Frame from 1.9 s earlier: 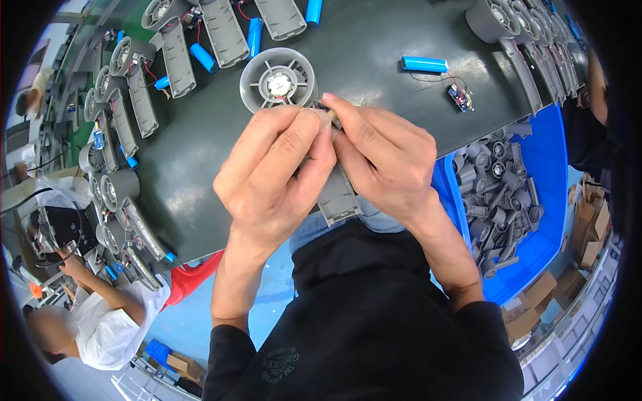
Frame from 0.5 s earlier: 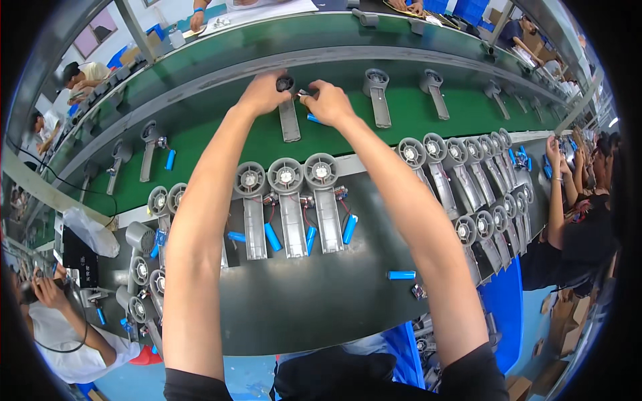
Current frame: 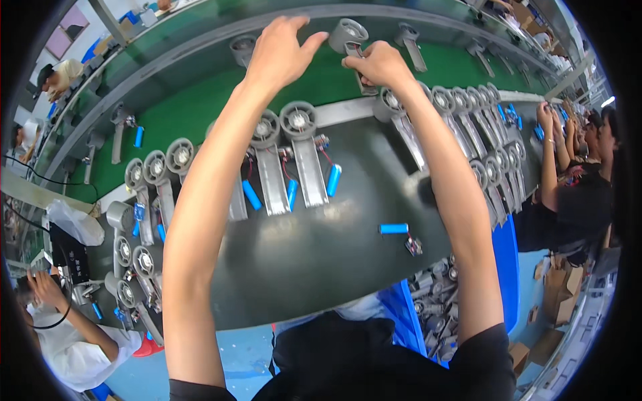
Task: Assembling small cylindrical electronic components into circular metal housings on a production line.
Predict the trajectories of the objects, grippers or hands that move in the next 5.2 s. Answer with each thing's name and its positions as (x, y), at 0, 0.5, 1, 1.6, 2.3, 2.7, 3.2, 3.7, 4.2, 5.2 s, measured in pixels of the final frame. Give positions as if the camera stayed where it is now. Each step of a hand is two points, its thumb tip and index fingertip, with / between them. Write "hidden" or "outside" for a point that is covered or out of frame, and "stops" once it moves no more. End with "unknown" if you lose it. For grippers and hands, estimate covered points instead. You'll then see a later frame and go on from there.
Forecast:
blue battery wired to circuit board: (278, 92) (254, 136) stops
grey plastic fan housing with handle: (353, 50) (348, 259) (345, 265) (341, 253) (334, 251) (334, 254) (333, 254) (336, 256) (337, 254) (336, 259)
blue battery wired to circuit board: (397, 232) (397, 232) (416, 251) (362, 256) (356, 255) (359, 260) (362, 262) (355, 249) (352, 249) (360, 257)
left hand: (325, 43)/(302, 22) (349, 248)/(348, 206) (332, 261)/(345, 246) (342, 256)/(339, 245) (336, 252)/(341, 245) (337, 260)/(343, 254) (336, 260)/(345, 257) (337, 259)/(344, 251) (340, 260)/(347, 254) (331, 261)/(335, 256)
right hand: (345, 68)/(363, 72) (420, 240)/(423, 224) (423, 252)/(429, 233) (365, 254)/(364, 231) (357, 252)/(361, 235) (354, 254)/(353, 249) (356, 256)/(349, 251) (351, 257)/(355, 234) (353, 255)/(356, 232) (355, 256)/(362, 239)

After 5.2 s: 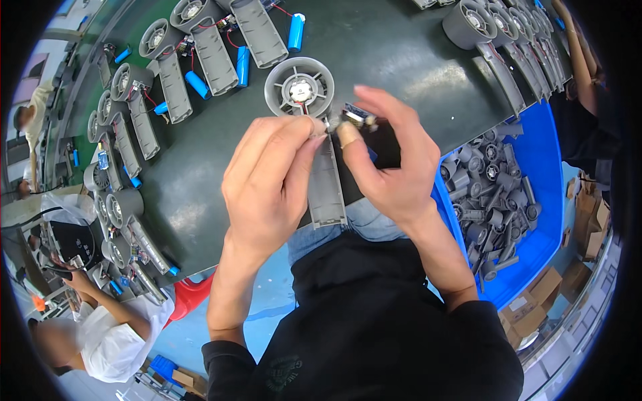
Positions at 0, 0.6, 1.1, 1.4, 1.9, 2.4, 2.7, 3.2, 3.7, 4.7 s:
grey plastic fan housing with handle: (309, 128) (312, 130) (306, 132) (315, 133) (313, 131) (311, 132) (312, 132) (313, 131) (310, 129) (327, 132)
blue battery wired to circuit board: (361, 130) (367, 161) (364, 153) (355, 130) (348, 128) (343, 128) (345, 128) (346, 131) (345, 132) (359, 135)
left hand: (313, 140)/(312, 127) (316, 148)/(320, 134) (313, 142)/(315, 129) (325, 147)/(324, 136) (326, 145)/(325, 133) (329, 147)/(331, 132) (329, 147)/(331, 132) (328, 148)/(332, 131) (326, 147)/(331, 133) (325, 120)/(307, 41)
right hand: (353, 129)/(354, 98) (343, 126)/(337, 130) (361, 145)/(357, 101) (351, 143)/(351, 101) (355, 145)/(351, 102) (348, 142)/(349, 113) (355, 140)/(351, 111) (352, 141)/(349, 115) (348, 142)/(348, 118) (366, 137)/(369, 110)

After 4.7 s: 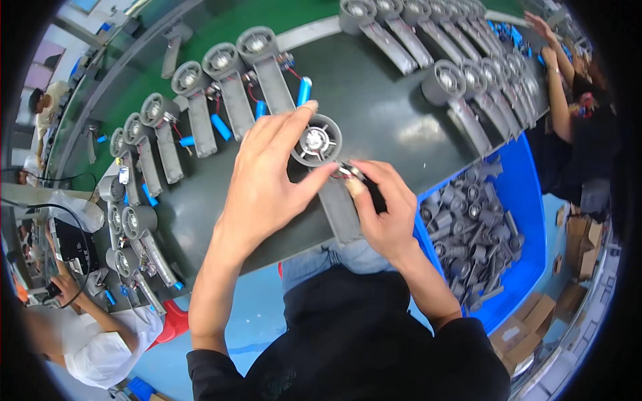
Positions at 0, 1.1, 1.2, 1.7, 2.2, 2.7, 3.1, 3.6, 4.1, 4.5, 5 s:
grey plastic fan housing with handle: (326, 170) (199, 9) stops
blue battery wired to circuit board: (350, 173) (234, 3) stops
grey plastic fan housing with handle: hidden (171, 59) (165, 47) (324, 145) (330, 170) (328, 151) (331, 166) (321, 175) (293, 182) stops
grey plastic fan housing with handle: hidden outside outside (390, 84) stops
bunch of blue batteries with circuit boards: (509, 35) (509, 35) (509, 35) (509, 35) (509, 35) (507, 39) (503, 39) (527, 14) (344, 134) (328, 143) (328, 143)
left hand: (326, 162)/(317, 101) (175, 46)/(163, 29) (162, 35)/(146, 24) (329, 129)/(301, 78) (329, 168)/(309, 120) (337, 167)/(311, 120) (335, 167)/(310, 120) (328, 166)/(302, 119) (286, 174)/(257, 134) (299, 207)/(304, 194) (298, 179)/(296, 171)
right hand: (356, 176)/(359, 155) outside outside (382, 120)/(398, 89) (502, 41)/(523, 34) (500, 42)/(509, 34) (501, 42)/(513, 42) (526, 20)/(524, 13) (356, 145)/(370, 107) (388, 134)/(387, 119) (387, 135)/(380, 119)

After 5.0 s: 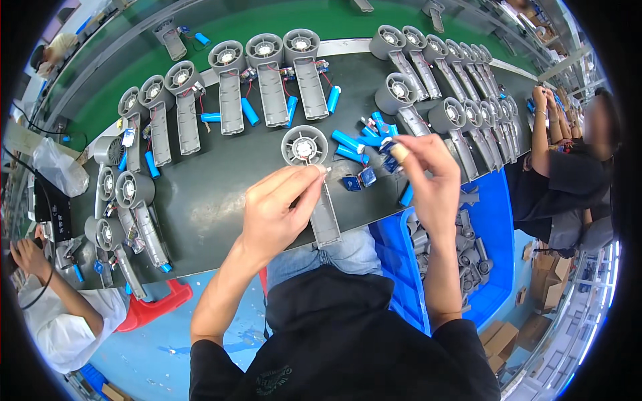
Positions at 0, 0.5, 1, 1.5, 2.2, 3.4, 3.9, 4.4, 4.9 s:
blue battery wired to circuit board: hidden hidden (373, 163) (361, 181) (343, 203) (344, 199) (354, 190) (352, 198) (347, 199)
left hand: (317, 179)/(319, 170) (319, 183)/(321, 173) (319, 182)/(319, 176) (320, 181)/(319, 174) (317, 188)/(323, 179) (322, 194)/(322, 182) (319, 195)/(320, 183) (322, 195)/(325, 184) (320, 196)/(325, 186)
right hand: (399, 153)/(395, 139) (408, 151)/(413, 129) (379, 175)/(385, 156) (368, 180)/(372, 148) (340, 190)/(344, 173) (346, 194)/(342, 179) (342, 200)/(347, 172) (345, 203)/(346, 162) (345, 200)/(339, 180)

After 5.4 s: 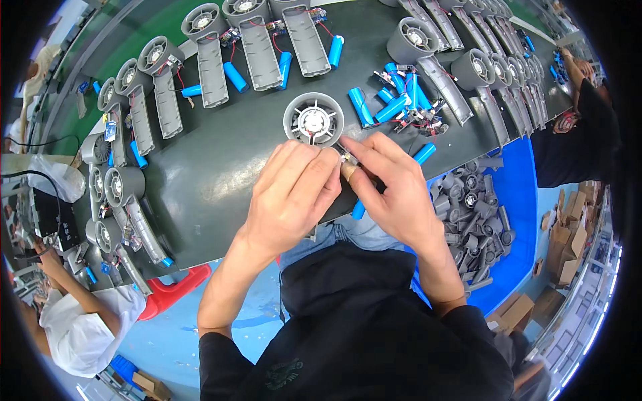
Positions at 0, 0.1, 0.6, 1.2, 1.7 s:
right hand: (351, 171)/(345, 139) (348, 173)/(344, 141) (346, 165)/(342, 135) (339, 165)/(340, 140) (340, 162)/(340, 138)

